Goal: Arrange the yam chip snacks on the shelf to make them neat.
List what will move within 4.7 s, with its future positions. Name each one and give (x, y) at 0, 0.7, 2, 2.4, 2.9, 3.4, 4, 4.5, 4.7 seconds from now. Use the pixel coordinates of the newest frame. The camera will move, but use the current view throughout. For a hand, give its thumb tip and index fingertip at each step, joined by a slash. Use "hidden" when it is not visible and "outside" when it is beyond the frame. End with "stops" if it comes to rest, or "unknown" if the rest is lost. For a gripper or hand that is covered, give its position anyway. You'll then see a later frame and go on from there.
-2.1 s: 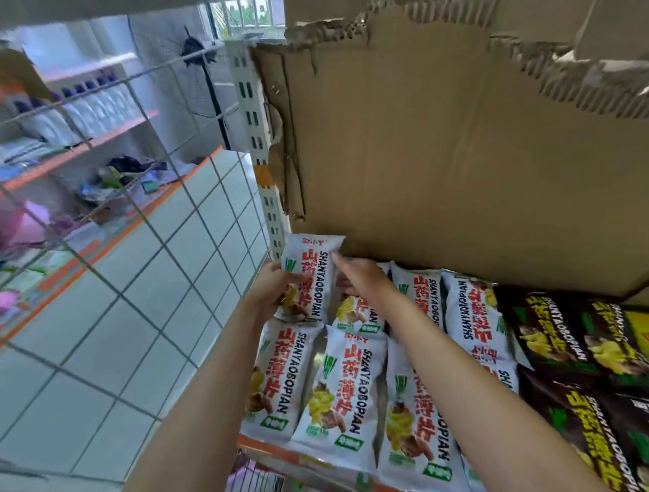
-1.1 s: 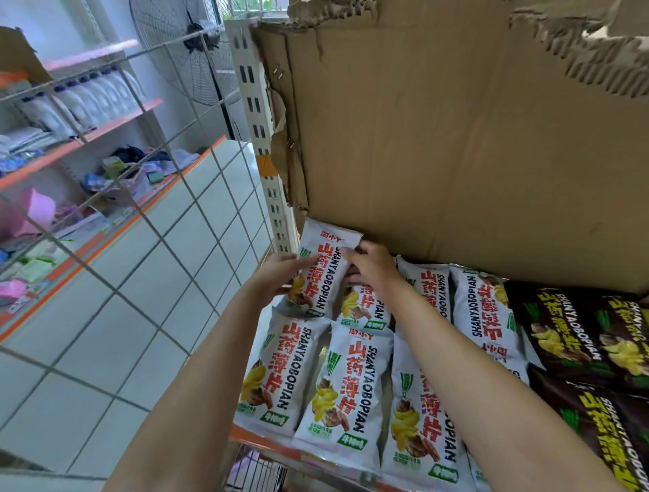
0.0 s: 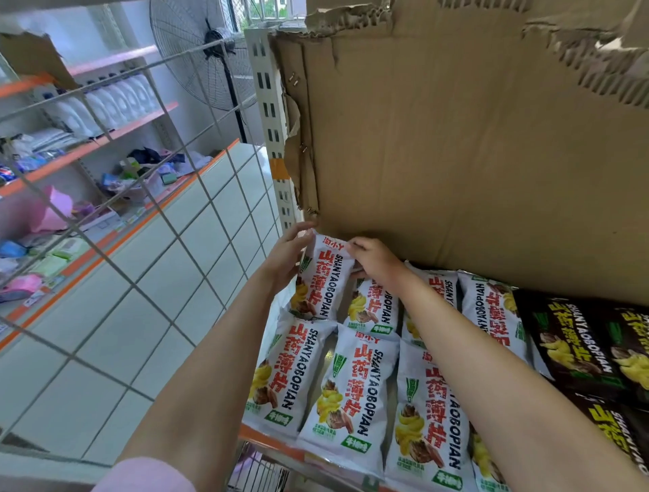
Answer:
white yam chip bag: (372, 302) (372, 302) (376, 289) stops
left hand: (313, 235)/(322, 229) (332, 295)/(322, 262) (371, 308)/(361, 269) (349, 296)/(349, 263) (343, 283)/(339, 256) (394, 290)/(388, 259) (383, 327)/(386, 289) (393, 412)/(377, 342) (317, 371)/(286, 329)
right hand: (345, 245)/(338, 254) (335, 274)/(334, 255) (371, 312)/(397, 271) (370, 306)/(376, 266) (360, 287)/(365, 268) (416, 297)/(418, 267) (404, 366)/(409, 327) (397, 372)/(404, 331) (342, 394)/(341, 349)

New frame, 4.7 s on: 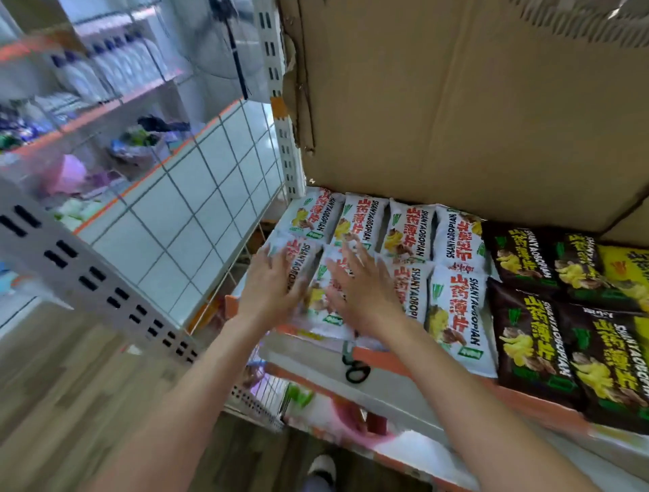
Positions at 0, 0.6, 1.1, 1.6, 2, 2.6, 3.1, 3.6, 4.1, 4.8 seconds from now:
left hand: (307, 270)/(283, 240) (299, 298)/(278, 255) (346, 308)/(323, 263) (366, 313)/(346, 280) (411, 331)/(375, 295) (459, 309)/(463, 271) (470, 287)/(464, 267) (482, 273)/(469, 253) (483, 253)/(469, 214) (415, 216)/(423, 197)
right hand: (326, 284)/(328, 256) (290, 257)/(291, 233) (333, 269)/(335, 252) (393, 265)/(380, 249) (391, 277)/(392, 255) (456, 313)/(463, 284) (459, 347)/(467, 310) (531, 313)/(520, 288) (517, 257)/(510, 236) (493, 266)/(485, 252)

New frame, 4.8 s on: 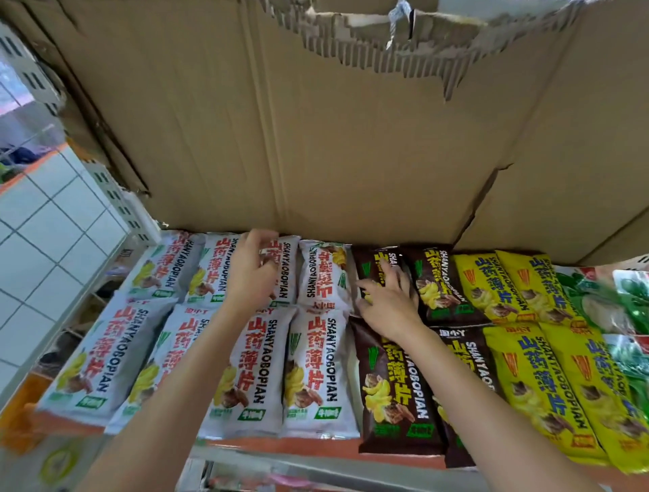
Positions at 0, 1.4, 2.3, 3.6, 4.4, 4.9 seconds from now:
white yam chip bag: (324, 274) (339, 258) (329, 259) (329, 275) stops
left hand: (267, 258)/(275, 234) (326, 325)/(281, 286) (328, 284)/(306, 262) (320, 270)/(325, 243) (384, 367)/(358, 305) (428, 443)/(399, 360)
right hand: (359, 295)/(354, 280) (357, 252)/(347, 245) (330, 267)/(343, 263) (338, 296)/(344, 267) (412, 362)/(416, 335) (433, 391)/(465, 343)

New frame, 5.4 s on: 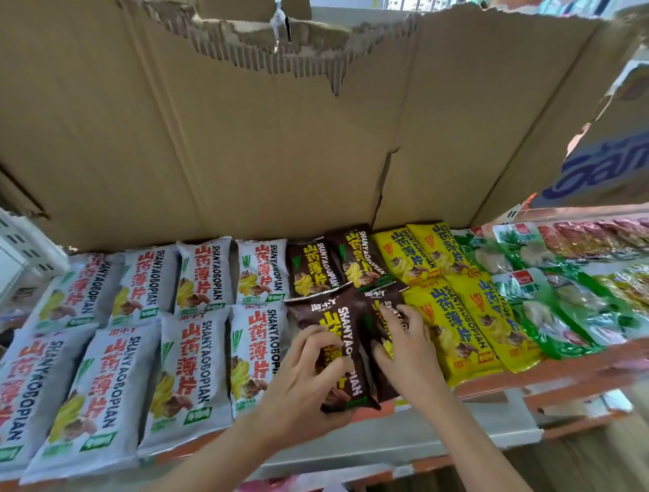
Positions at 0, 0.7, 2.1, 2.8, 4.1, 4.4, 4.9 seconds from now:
left hand: (372, 408)/(347, 368) (377, 353)/(347, 294) (501, 345)/(445, 280) (436, 269)/(430, 252) (578, 345)/(536, 281) (558, 281)/(526, 250) (555, 274)/(525, 251)
right hand: (374, 339)/(382, 299) (366, 335)/(370, 294) (479, 299)/(483, 274) (451, 265)/(440, 251) (573, 300)/(554, 282) (562, 260)/(543, 242) (559, 258)/(542, 245)

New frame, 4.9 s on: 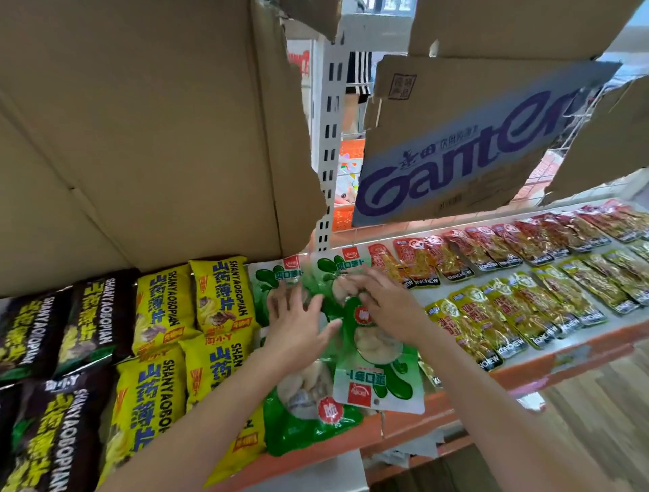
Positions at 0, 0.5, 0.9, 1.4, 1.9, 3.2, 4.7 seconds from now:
left hand: (341, 318)/(324, 287) (435, 376)/(403, 305) (457, 332)/(401, 297) (389, 291)/(366, 265) (414, 290)/(403, 265) (437, 280)/(427, 256) (460, 356)/(425, 320)
right hand: (359, 294)/(347, 277) (470, 320)/(431, 303) (462, 316)/(442, 315) (464, 314)/(442, 313) (446, 290)/(433, 276) (456, 270)/(444, 250) (472, 345)/(452, 320)

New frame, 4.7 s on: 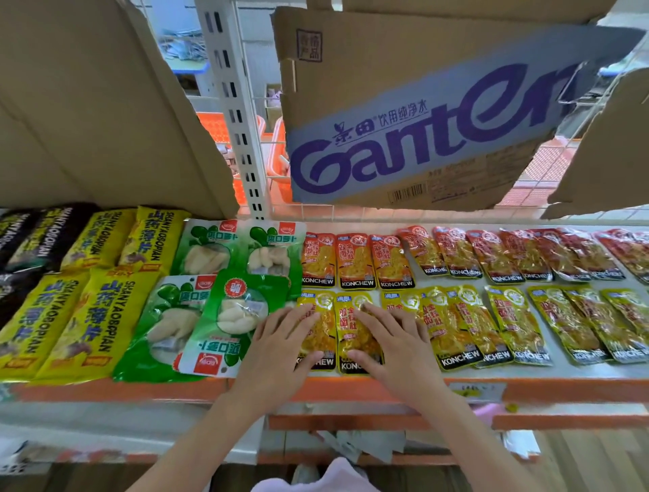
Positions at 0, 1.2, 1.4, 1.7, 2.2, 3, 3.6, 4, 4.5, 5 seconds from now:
yellow Konchew snack packet: (446, 327) (405, 337) (403, 333) (459, 328) (448, 332) stops
yellow Konchew snack packet: (480, 325) (445, 330) (458, 328) (521, 330) (554, 327) (576, 335) stops
red Konchew snack packet: (423, 251) (423, 251) (423, 251) (423, 251) (423, 251) (425, 261) (431, 262) stops
left hand: (323, 349)/(320, 307) (409, 332)/(412, 294) (409, 336)/(411, 300) (477, 345)/(445, 293) (459, 347)/(442, 300) (450, 345)/(446, 298) (408, 316)/(409, 283) (363, 285)/(347, 250) (374, 288)/(353, 256) (421, 287)/(396, 253)
right hand: (349, 343)/(355, 316) (450, 330)/(435, 306) (449, 332)/(440, 317) (486, 320)/(471, 310) (474, 312)/(460, 298) (437, 279)/(419, 266) (442, 284)/(424, 265) (394, 290)/(391, 260) (398, 285)/(391, 260) (437, 270)/(432, 247)

